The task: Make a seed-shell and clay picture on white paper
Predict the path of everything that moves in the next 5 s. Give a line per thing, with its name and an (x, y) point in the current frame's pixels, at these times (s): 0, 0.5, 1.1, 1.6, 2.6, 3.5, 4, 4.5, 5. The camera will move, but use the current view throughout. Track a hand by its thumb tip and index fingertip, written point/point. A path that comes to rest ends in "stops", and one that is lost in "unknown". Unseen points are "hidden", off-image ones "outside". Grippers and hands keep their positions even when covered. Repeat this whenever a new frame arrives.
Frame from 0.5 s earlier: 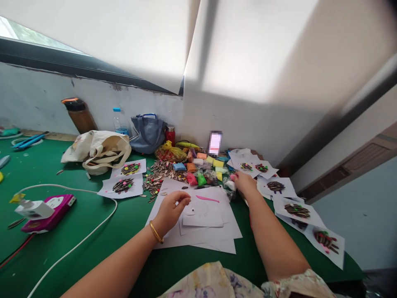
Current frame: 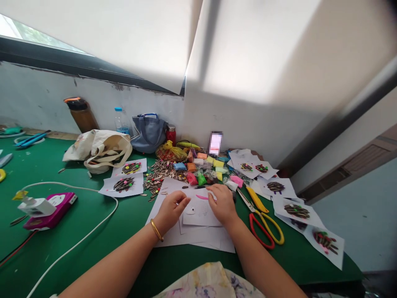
right hand: (211, 193)/(207, 188) (213, 201)/(206, 200) (201, 206)/(195, 199) (200, 201)/(194, 193) (198, 206)/(192, 199) stops

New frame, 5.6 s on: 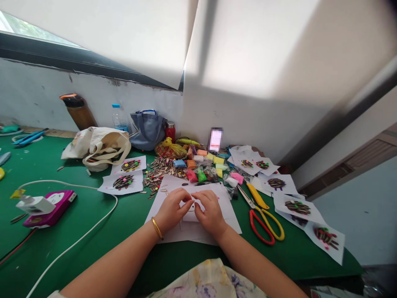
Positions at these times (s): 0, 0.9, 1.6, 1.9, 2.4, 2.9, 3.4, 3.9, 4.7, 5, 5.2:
left hand: (193, 200)/(190, 203) (192, 199)/(191, 203) (189, 198)/(190, 199) (186, 198)/(189, 197) (186, 203)/(188, 204) (187, 204)/(190, 204) (183, 203)/(191, 205) stops
right hand: (197, 203)/(191, 195) (198, 203)/(192, 194) (195, 224)/(192, 198) (195, 221)/(193, 196) stops

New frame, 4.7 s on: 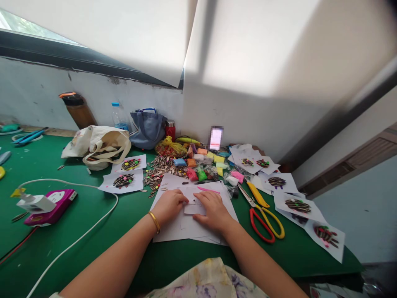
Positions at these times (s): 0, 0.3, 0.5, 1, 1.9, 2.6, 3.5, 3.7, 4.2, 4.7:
left hand: (183, 202)/(190, 203) (184, 202)/(190, 203) (184, 203)/(190, 204) (184, 202)/(190, 202) (189, 214)/(191, 193) (192, 217)/(191, 192) (188, 218)/(191, 190) stops
right hand: (195, 217)/(194, 195) (195, 217)/(194, 195) (195, 216)/(194, 194) (195, 215)/(194, 194) (195, 215)/(195, 194) (190, 217)/(188, 205) (198, 207)/(198, 191) stops

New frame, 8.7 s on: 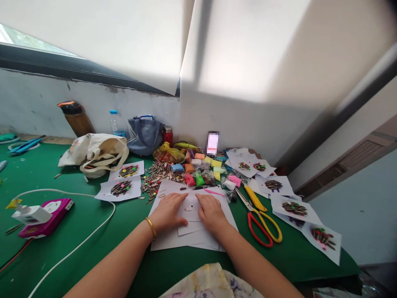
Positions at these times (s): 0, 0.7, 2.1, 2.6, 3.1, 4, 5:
right hand: (201, 207)/(195, 195) (202, 208)/(195, 195) (202, 208)/(195, 197) (201, 208)/(195, 197) (201, 208)/(195, 196) (204, 207)/(197, 198) (217, 199)/(212, 189)

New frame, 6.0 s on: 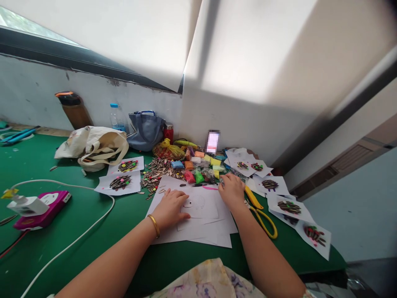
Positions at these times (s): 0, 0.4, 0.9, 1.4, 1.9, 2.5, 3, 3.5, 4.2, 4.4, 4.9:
brown clay packet: (208, 173) (208, 173) (208, 173) (207, 174) (189, 192) (191, 197) (193, 194) stops
left hand: (189, 217)/(190, 199) (188, 208)/(189, 198) (188, 207)/(189, 199) (187, 203)/(189, 197) (186, 190)/(188, 189) (187, 191)/(187, 194) (186, 193)/(186, 191) (186, 193)/(183, 194) (190, 196)/(186, 200) (187, 194)/(184, 198) (187, 196)/(186, 193)
right hand: (222, 184)/(221, 177) (220, 175)/(219, 176) (218, 175)/(216, 165) (210, 175)/(209, 176) (196, 197)/(191, 195) (197, 199)/(192, 189) (198, 196)/(194, 187) (195, 200)/(190, 194) (192, 201)/(189, 197) (197, 198)/(191, 191) (194, 199)/(195, 190)

